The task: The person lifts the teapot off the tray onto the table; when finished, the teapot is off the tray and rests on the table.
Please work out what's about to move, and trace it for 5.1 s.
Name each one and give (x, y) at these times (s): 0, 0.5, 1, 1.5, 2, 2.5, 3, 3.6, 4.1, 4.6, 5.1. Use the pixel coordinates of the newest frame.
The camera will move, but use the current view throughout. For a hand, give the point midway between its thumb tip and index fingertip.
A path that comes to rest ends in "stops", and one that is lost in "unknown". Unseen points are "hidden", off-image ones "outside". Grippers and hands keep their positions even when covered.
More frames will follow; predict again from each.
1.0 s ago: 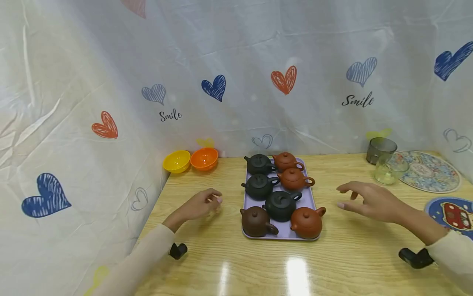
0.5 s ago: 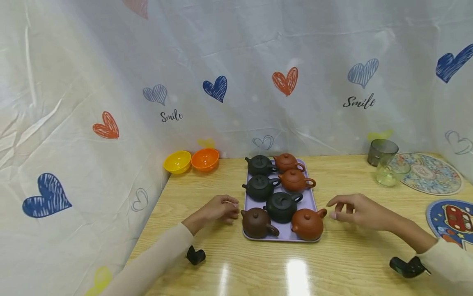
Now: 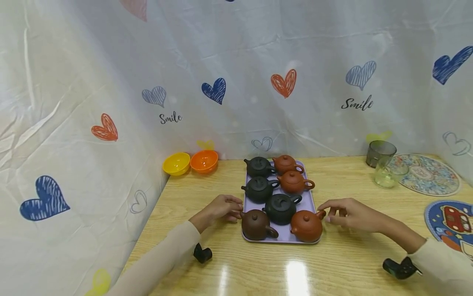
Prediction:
red-brown clay teapot: (307, 225) (307, 225) (306, 226) (307, 226) (306, 225) (307, 226) (309, 221) (321, 207) (326, 190) (329, 176) (326, 170)
right hand: (322, 215) (320, 217) (319, 217) (319, 218) (323, 221) (324, 222) (330, 223) (343, 210) (348, 195) (348, 181) (342, 173)

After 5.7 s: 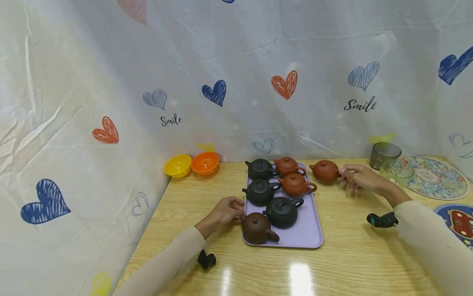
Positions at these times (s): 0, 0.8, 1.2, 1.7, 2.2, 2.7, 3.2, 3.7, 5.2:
right hand: (339, 175) (335, 169) (337, 169) (338, 169) (346, 173) (314, 198) (298, 202) (294, 207) (304, 210)

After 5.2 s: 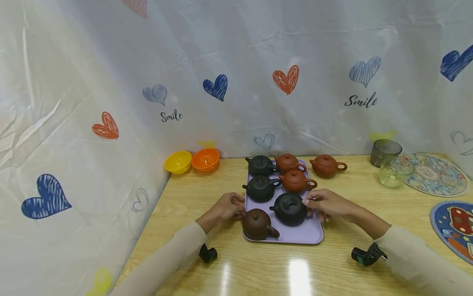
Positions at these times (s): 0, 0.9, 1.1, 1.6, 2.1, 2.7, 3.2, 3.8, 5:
black clay teapot: (290, 209) (307, 203) (311, 201) (323, 195) (331, 192) (339, 189) stops
right hand: (304, 207) (323, 201) (328, 199) (340, 195) (348, 193) (356, 188) (354, 187) (352, 187) (361, 185)

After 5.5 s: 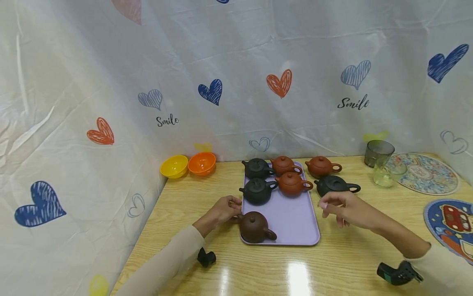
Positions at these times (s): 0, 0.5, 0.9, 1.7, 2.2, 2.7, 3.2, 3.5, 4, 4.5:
dark brown clay teapot: (253, 227) (253, 227) (253, 227) (254, 227) (257, 227) (264, 224) (279, 221) (289, 220) (305, 217) (319, 215)
right hand: (319, 207) (287, 229) (275, 236) (266, 240) (270, 238) (279, 234) (297, 230) (308, 229) (327, 226) (342, 223)

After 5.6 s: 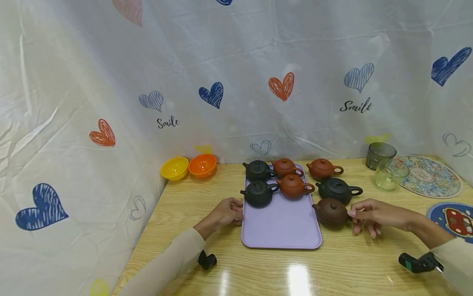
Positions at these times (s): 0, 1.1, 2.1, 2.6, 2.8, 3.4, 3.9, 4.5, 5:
right hand: (353, 220) (351, 216) (361, 201) (318, 198) (299, 197) (267, 186) (266, 192) (270, 201) (270, 203)

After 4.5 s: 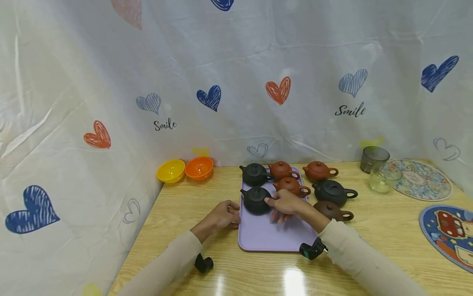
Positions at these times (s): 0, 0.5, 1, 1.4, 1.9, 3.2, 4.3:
black clay teapot: (257, 201) (257, 201) (254, 202) (260, 201) (283, 202) (356, 207) (379, 212)
right hand: (267, 203) (267, 205) (266, 205) (274, 203) (300, 205) (381, 213) (402, 218)

